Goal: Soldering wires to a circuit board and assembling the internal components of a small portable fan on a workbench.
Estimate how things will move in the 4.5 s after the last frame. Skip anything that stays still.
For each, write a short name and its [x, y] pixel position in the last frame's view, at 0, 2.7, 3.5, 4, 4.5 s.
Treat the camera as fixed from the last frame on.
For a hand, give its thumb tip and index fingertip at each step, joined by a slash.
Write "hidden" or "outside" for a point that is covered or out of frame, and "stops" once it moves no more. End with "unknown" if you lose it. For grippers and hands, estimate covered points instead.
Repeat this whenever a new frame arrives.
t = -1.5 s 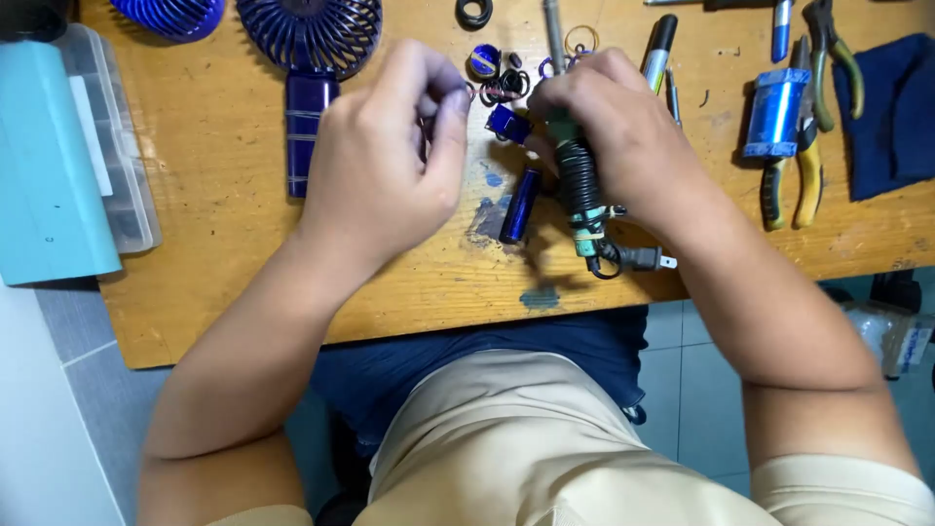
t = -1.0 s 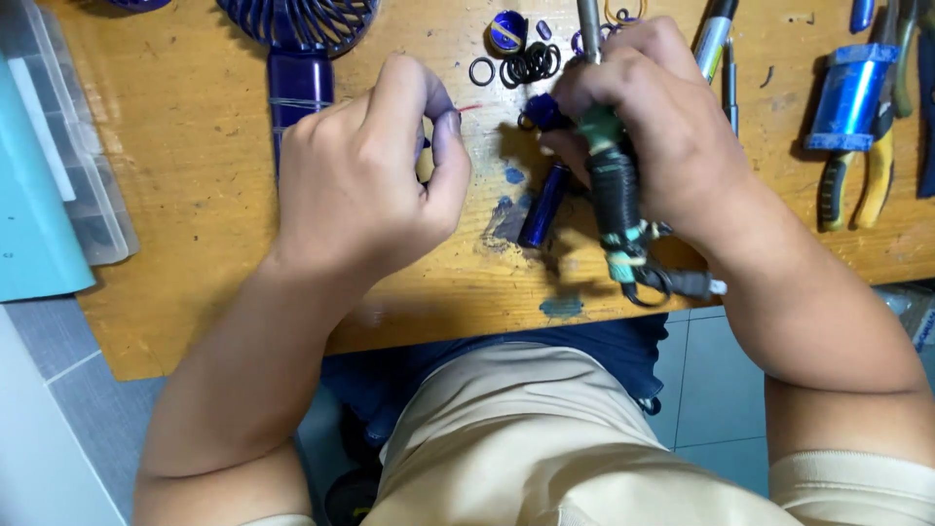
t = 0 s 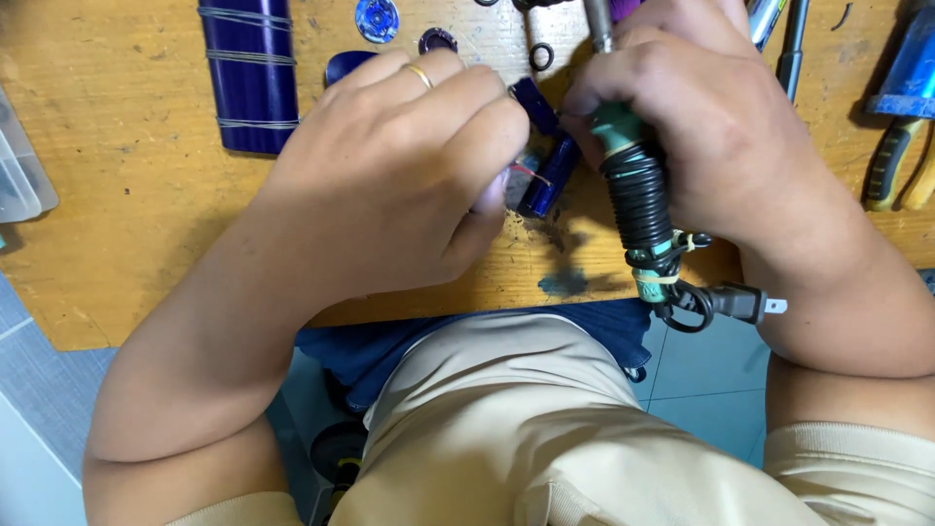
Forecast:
green soldering iron with wrapped cord: [621, 136] hidden [800, 67] stops
small blue circuit board: [535, 105] [524, 118] [553, 112] [566, 126] [563, 118]
left hand: [483, 174]/[472, 155] [487, 189]/[468, 185] [539, 129]/[565, 63] [551, 160]/[575, 84] [553, 135]/[579, 71]
right hand: [577, 100]/[580, 110] [594, 138]/[604, 76] [585, 113]/[597, 98] [601, 131]/[627, 80] [595, 124]/[595, 96]

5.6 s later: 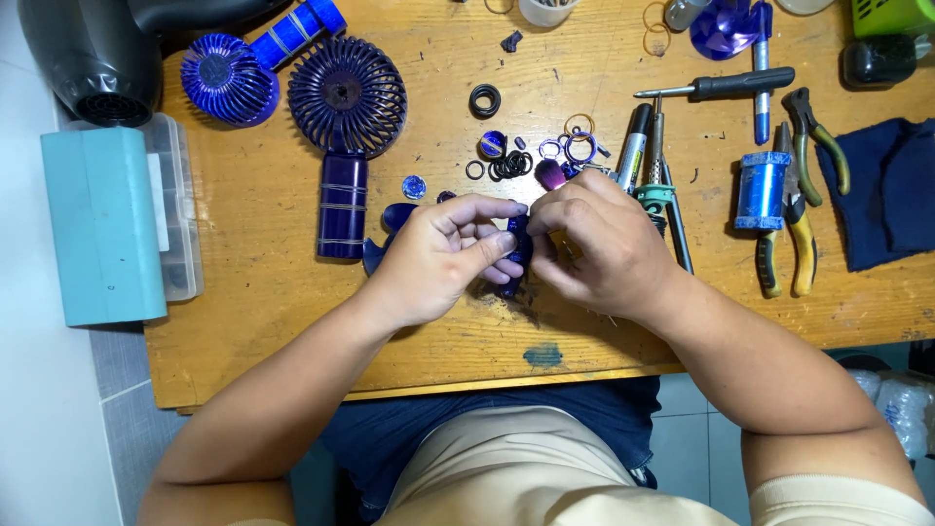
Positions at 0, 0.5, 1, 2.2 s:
small blue circuit board: [519, 235] [521, 238] [519, 249] [476, 197]
left hand: [512, 240]/[524, 210] [514, 246]/[525, 213] [524, 279]/[526, 219] [499, 223]/[478, 166]
right hand: [525, 231]/[534, 232] [527, 237]/[540, 240] [527, 244]/[540, 250] [560, 248]/[533, 237]

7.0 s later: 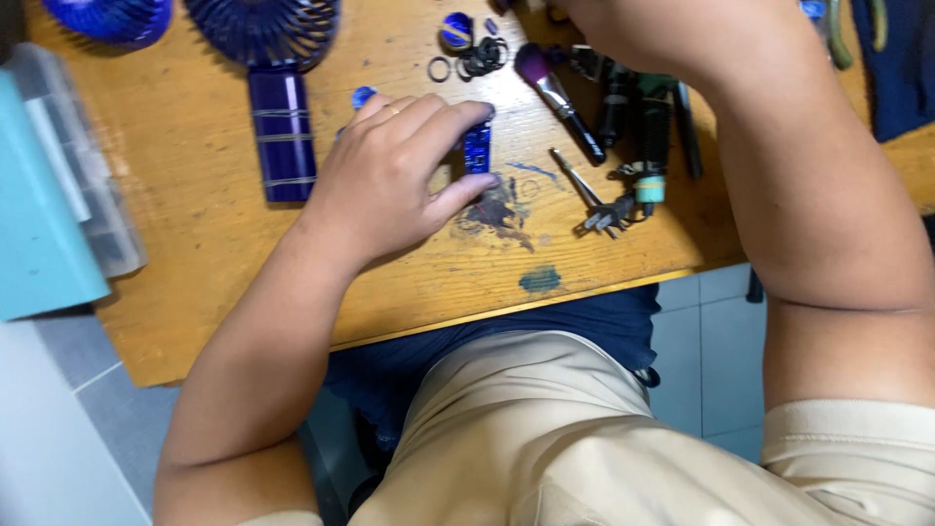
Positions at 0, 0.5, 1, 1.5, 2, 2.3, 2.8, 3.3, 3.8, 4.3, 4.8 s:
green soldering iron with wrapped cord: [654, 91] [654, 91] [656, 89] [689, 81] [693, 62] stops
small blue circuit board: [476, 146] [494, 166] [490, 162] [494, 164] [499, 168] [513, 172] [513, 158] stops
black and grey permanent marker: [615, 99] [615, 99] [615, 99] [615, 99] [626, 75] [646, 95] [565, 72] [621, 124] [743, 77] [571, 88] [578, 86]
black marker cap: hidden hidden hidden hidden hidden hidden [474, 137] [503, 186] [451, 130] [483, 157] [486, 144]
left hand: [494, 181]/[485, 113] [478, 191]/[505, 134] [470, 179]/[500, 135] [476, 181]/[504, 137] [494, 189]/[497, 145] [494, 184]/[499, 157] [511, 177]/[489, 102] [523, 207]/[494, 195] [473, 145]/[477, 107] [504, 170]/[493, 121] [494, 163]/[482, 112]

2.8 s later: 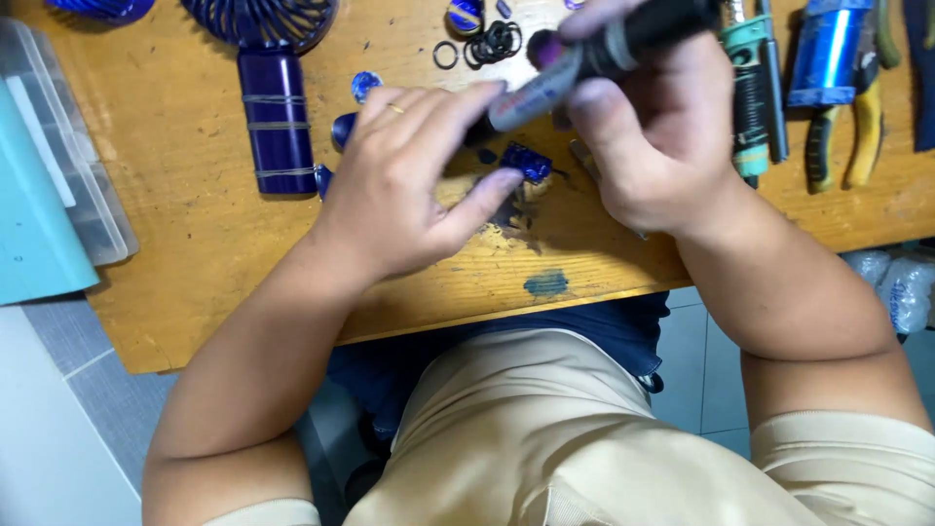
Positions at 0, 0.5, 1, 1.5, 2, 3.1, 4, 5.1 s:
small blue circuit board: [526, 162] [526, 162] [526, 162] [526, 162] [526, 162] [495, 118] [493, 109] [509, 104]
black and grey permanent marker: [584, 61] [644, 121] [787, 71] [589, 78] [598, 76] [679, 38] [625, 47] [691, 105]
black marker cap: [479, 130] [509, 183] [454, 120] [489, 150] [492, 136] hidden hidden hidden
left hand: [518, 173]/[497, 89] [530, 206]/[499, 192] [478, 137]/[483, 95] [512, 165]/[501, 110] [501, 157]/[489, 101] [482, 139]/[481, 109] [472, 142]/[473, 105] [491, 134]/[485, 112]
right hand: [592, 85]/[578, 29] [557, 184]/[546, 140] [689, 3]/[638, 109] [576, 94]/[599, 43] [528, 130]/[551, 70] [640, 65]/[671, 23] [589, 85]/[606, 41] [610, 139]/[618, 97]

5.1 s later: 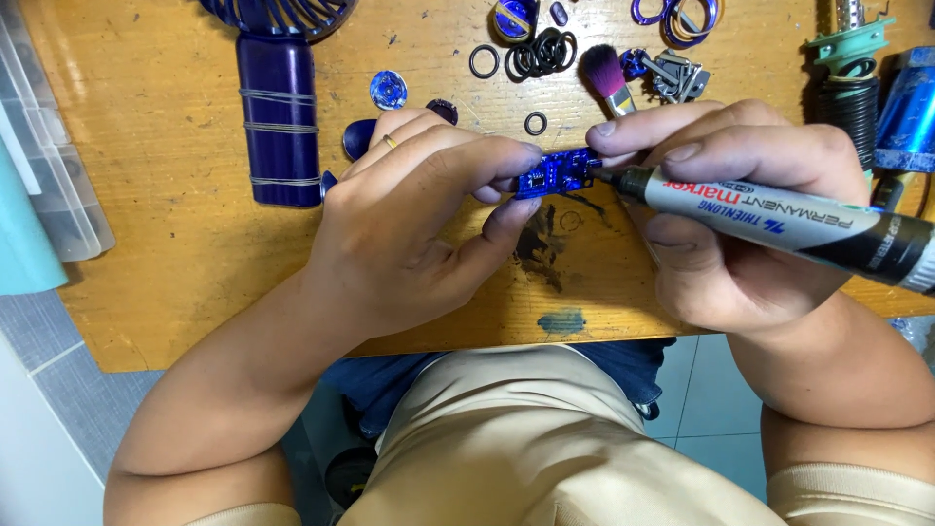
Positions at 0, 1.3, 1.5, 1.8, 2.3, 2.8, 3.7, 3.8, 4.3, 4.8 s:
black and grey permanent marker: [789, 222] [771, 240] [770, 243] [781, 218] [776, 231] [767, 232] [759, 223] [758, 224] [752, 220] [758, 211]
left hand: [527, 192]/[523, 168] [532, 194]/[530, 172] [537, 198]/[534, 174] stops
right hand: [664, 213]/[680, 165] [644, 222]/[671, 176] [645, 223]/[673, 175] [684, 209]/[707, 164] [652, 221]/[684, 169] [651, 217]/[683, 173] [641, 215]/[668, 168] [641, 213]/[666, 166] [637, 214]/[660, 166] [655, 207]/[679, 159]

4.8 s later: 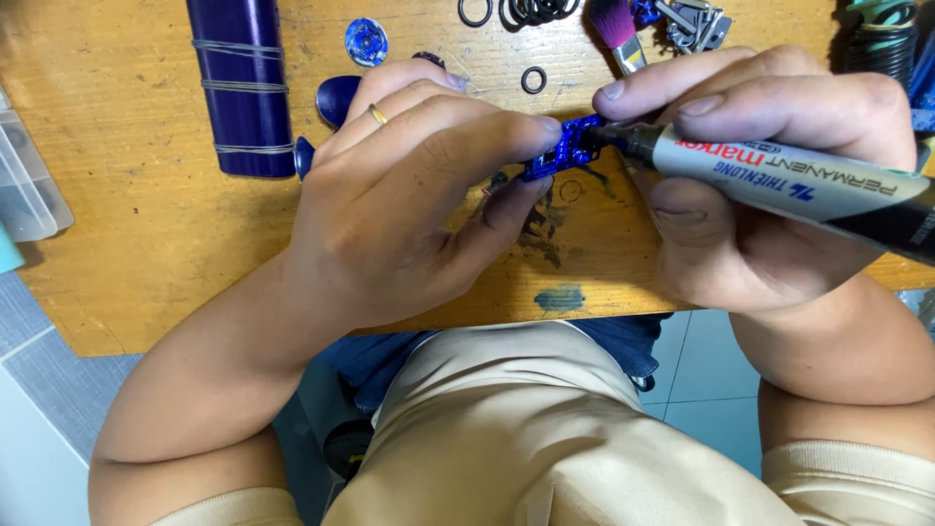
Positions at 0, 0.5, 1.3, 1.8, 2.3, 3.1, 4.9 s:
small blue circuit board: [562, 148] [561, 148] [563, 150] [559, 138] [520, 152] stops
black and grey permanent marker: [789, 180] [777, 197] [782, 195] [749, 208] [724, 218] [582, 228] [582, 228]
black marker cap: hidden hidden hidden hidden [729, 323] [584, 310] [584, 310]
left hand: [536, 163]/[541, 140] [535, 167]/[543, 139] [540, 167]/[544, 141] [545, 164]/[540, 129] [502, 190]/[495, 156] [430, 200]/[456, 207] [501, 163]/[528, 141]
right hand: [669, 175]/[699, 119] [649, 185]/[673, 134] [653, 184]/[686, 130] [919, 133]/[846, 76] [725, 119]/[691, 89] [669, 201]/[657, 174] unknown

